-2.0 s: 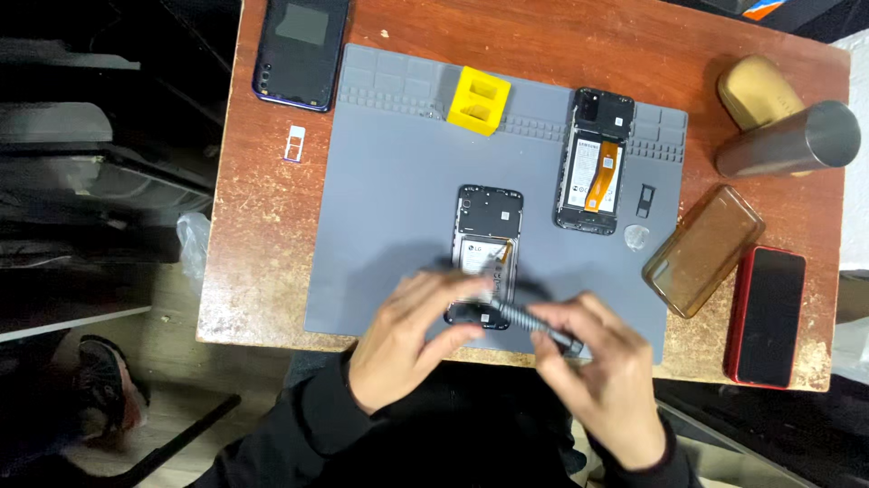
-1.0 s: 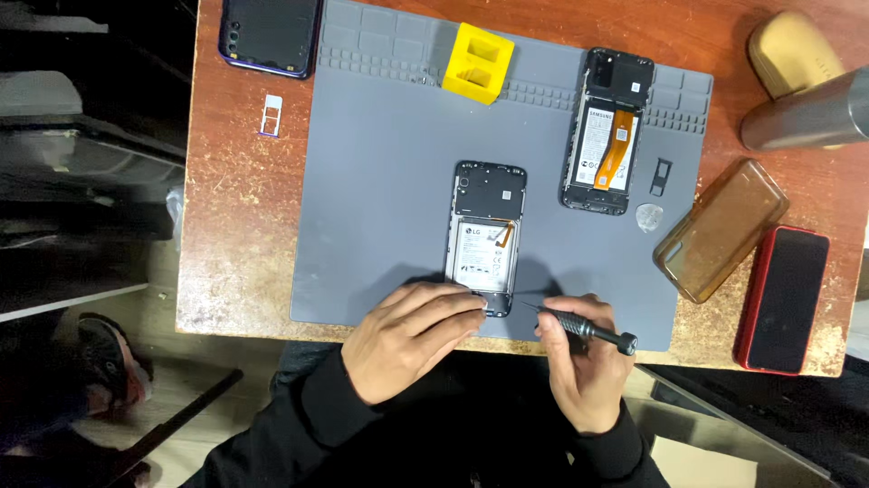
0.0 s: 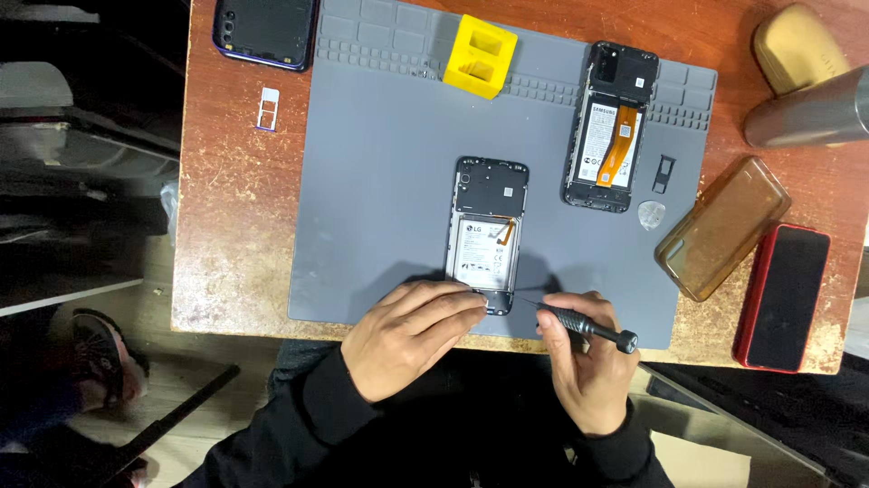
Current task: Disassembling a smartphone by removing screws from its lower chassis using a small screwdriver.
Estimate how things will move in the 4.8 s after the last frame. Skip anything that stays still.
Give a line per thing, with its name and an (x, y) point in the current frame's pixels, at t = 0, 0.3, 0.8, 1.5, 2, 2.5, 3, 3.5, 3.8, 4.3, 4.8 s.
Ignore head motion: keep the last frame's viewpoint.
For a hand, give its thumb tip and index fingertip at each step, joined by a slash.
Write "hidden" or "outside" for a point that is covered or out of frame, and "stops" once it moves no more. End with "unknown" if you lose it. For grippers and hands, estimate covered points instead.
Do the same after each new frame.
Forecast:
small black precision screwdriver: (584, 324) (576, 325) (563, 315) (572, 326) (568, 307) (575, 311) (578, 325) (571, 314) (577, 307) (567, 309) (579, 305)
left hand: (470, 320)/(481, 309) (470, 321)/(481, 309) (469, 322)/(481, 310) (471, 322)/(480, 311) (469, 323)/(481, 311) (469, 322)/(479, 313) (471, 323)/(481, 314) (497, 317)/(503, 292) (508, 317)/(513, 283) (510, 319)/(522, 275) (504, 321)/(510, 280)
right hand: (547, 316)/(563, 307) (538, 315)/(548, 297) (543, 317)/(548, 297) (532, 316)/(532, 302) (535, 311)/(546, 296) (550, 309)/(552, 300) (533, 303)/(549, 297) (540, 312)/(545, 302) (531, 297)/(563, 305) (536, 305)/(544, 295) (546, 298)/(564, 307)

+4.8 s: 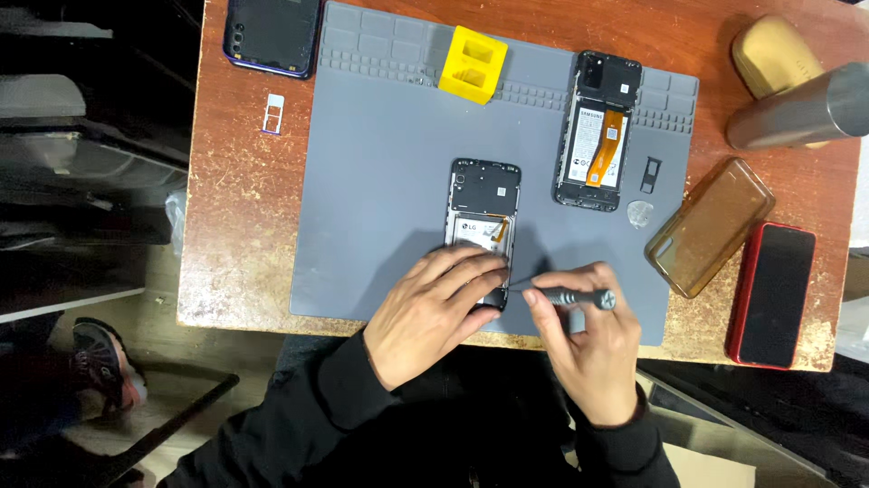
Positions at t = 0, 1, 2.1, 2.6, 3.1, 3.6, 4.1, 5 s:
small black precision screwdriver: (569, 296) (558, 294) (557, 295) (563, 304) (582, 298) (602, 302) (601, 309) (569, 323)
left hand: (498, 314)/(503, 274) (497, 310)/(500, 274) (497, 309)/(500, 275) (496, 310)/(501, 274) (507, 308)/(508, 273) (522, 278)/(515, 282) (495, 289)/(496, 281) (491, 306)/(492, 289)
right hand: (537, 290)/(555, 297) (542, 301)/(555, 274) (540, 299)/(547, 287) (535, 300)/(537, 292) (559, 290)/(571, 318) (575, 294)/(572, 297) (576, 301)/(573, 303) (541, 315)/(542, 310)

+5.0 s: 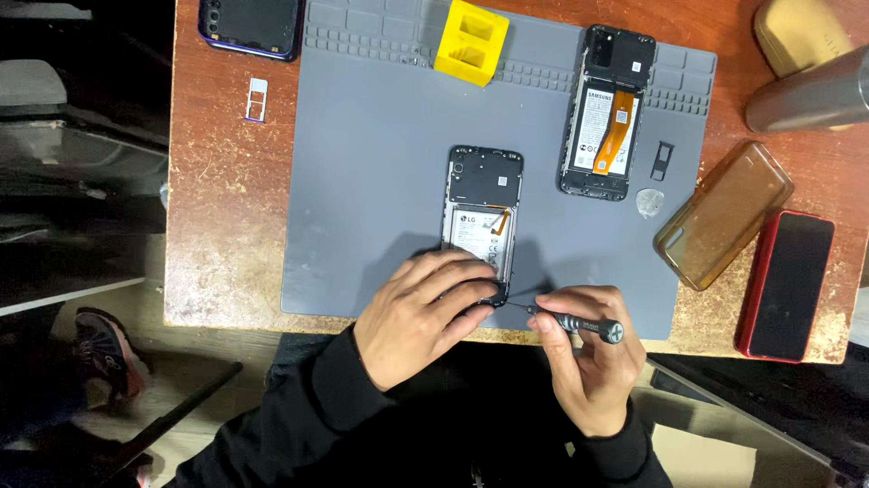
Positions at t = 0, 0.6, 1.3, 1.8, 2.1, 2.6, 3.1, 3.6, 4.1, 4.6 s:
small black precision screwdriver: (573, 323) (570, 323) (562, 326) (558, 326) (557, 330) (553, 326) (555, 337) (557, 324) (561, 325) (570, 327)
right hand: (544, 314)/(544, 308) (536, 323)/(544, 303) (532, 330)/(547, 312) (541, 329)/(553, 303) (528, 326)/(542, 307) (543, 328)/(541, 308) (522, 333)/(534, 314) (524, 326)/(540, 306) (539, 320)/(546, 307) (551, 326)/(556, 312)

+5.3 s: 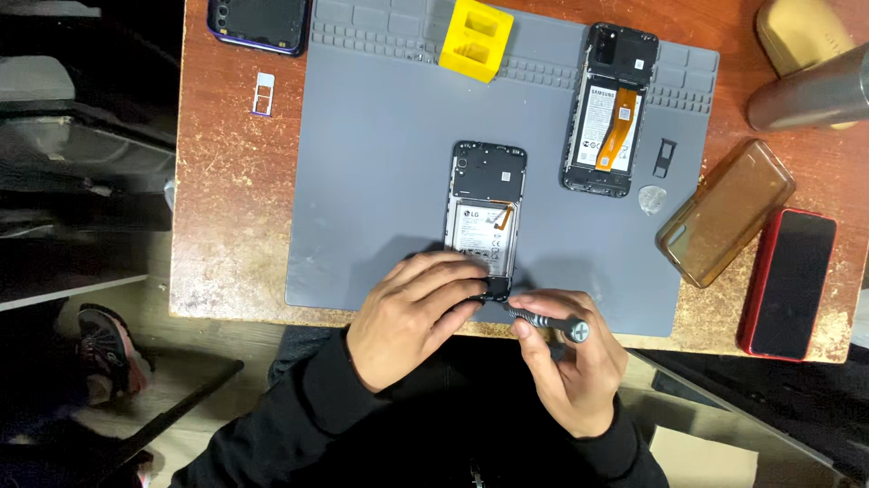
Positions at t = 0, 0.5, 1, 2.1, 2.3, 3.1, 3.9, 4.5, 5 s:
small black precision screwdriver: (543, 321) (556, 320) (537, 322) (537, 324) (532, 330) (534, 319) (529, 320) (529, 333) (524, 321)
right hand: (521, 319)/(526, 306) (536, 317)/(540, 306) (518, 320)/(525, 310) (518, 319)/(528, 311) (506, 329)/(512, 312) (514, 323)/(524, 303) (502, 320)/(525, 299) (494, 323)/(505, 313) (501, 319)/(521, 306)

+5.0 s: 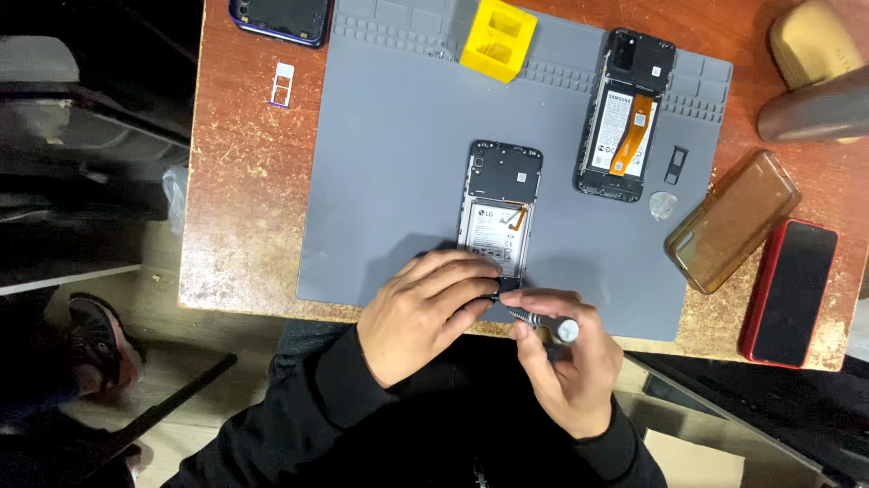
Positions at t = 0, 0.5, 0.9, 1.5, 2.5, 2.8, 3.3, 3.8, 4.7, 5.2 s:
small black precision screwdriver: (540, 321) (542, 332) (570, 319) (557, 321) (538, 320) (538, 321) (537, 321) (528, 324) (521, 337) (528, 317)
left hand: (487, 301)/(491, 289) (489, 303)/(492, 293) (491, 301)/(495, 287) (481, 300)/(480, 272) (468, 295)/(469, 277) stops
right hand: (517, 318)/(538, 307) (502, 325)/(517, 309) (548, 321)/(555, 303) (542, 319)/(548, 308) (522, 317)/(527, 307) (522, 319)/(529, 309) (519, 319)/(525, 309) (510, 322)/(519, 298) (487, 325)/(500, 314) (499, 317)/(513, 300)

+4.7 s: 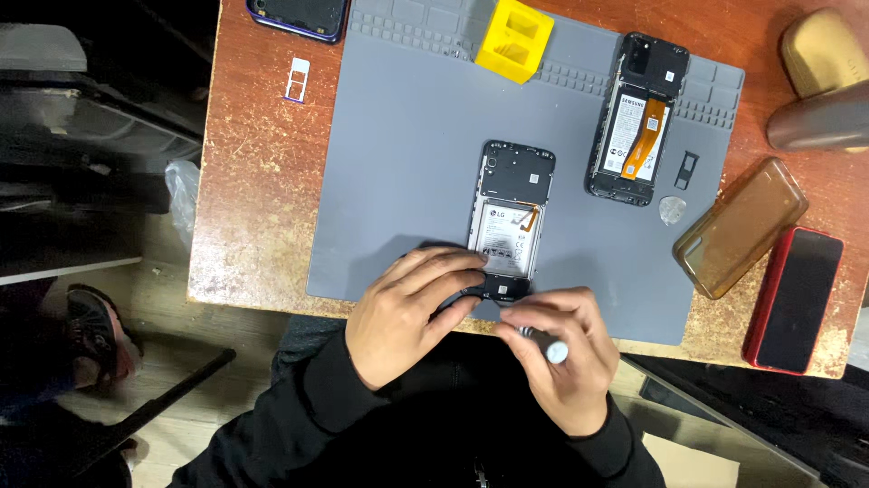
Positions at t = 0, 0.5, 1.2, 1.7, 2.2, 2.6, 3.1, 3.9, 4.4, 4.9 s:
small black precision screwdriver: (534, 338) (541, 318) (541, 320) (538, 326) (544, 316) (546, 316) (535, 314) (517, 317) (504, 323) (506, 322)
left hand: (479, 295)/(482, 279) (479, 296)/(482, 278) (477, 296)/(482, 280) (479, 296)/(482, 278) (478, 297)/(481, 278) (480, 295)/(481, 277) (475, 297)/(477, 273) (468, 294)/(468, 268) (465, 294)/(467, 264) (464, 292)/(462, 266)
right hand: (499, 325)/(513, 314) (511, 318)/(526, 301) (512, 314)/(527, 301) (514, 324)/(521, 308) (513, 314)/(530, 302) (523, 311)/(528, 294) (510, 312)/(519, 296) (494, 313)/(498, 292) (471, 324)/(476, 301) (473, 316)/(486, 299)

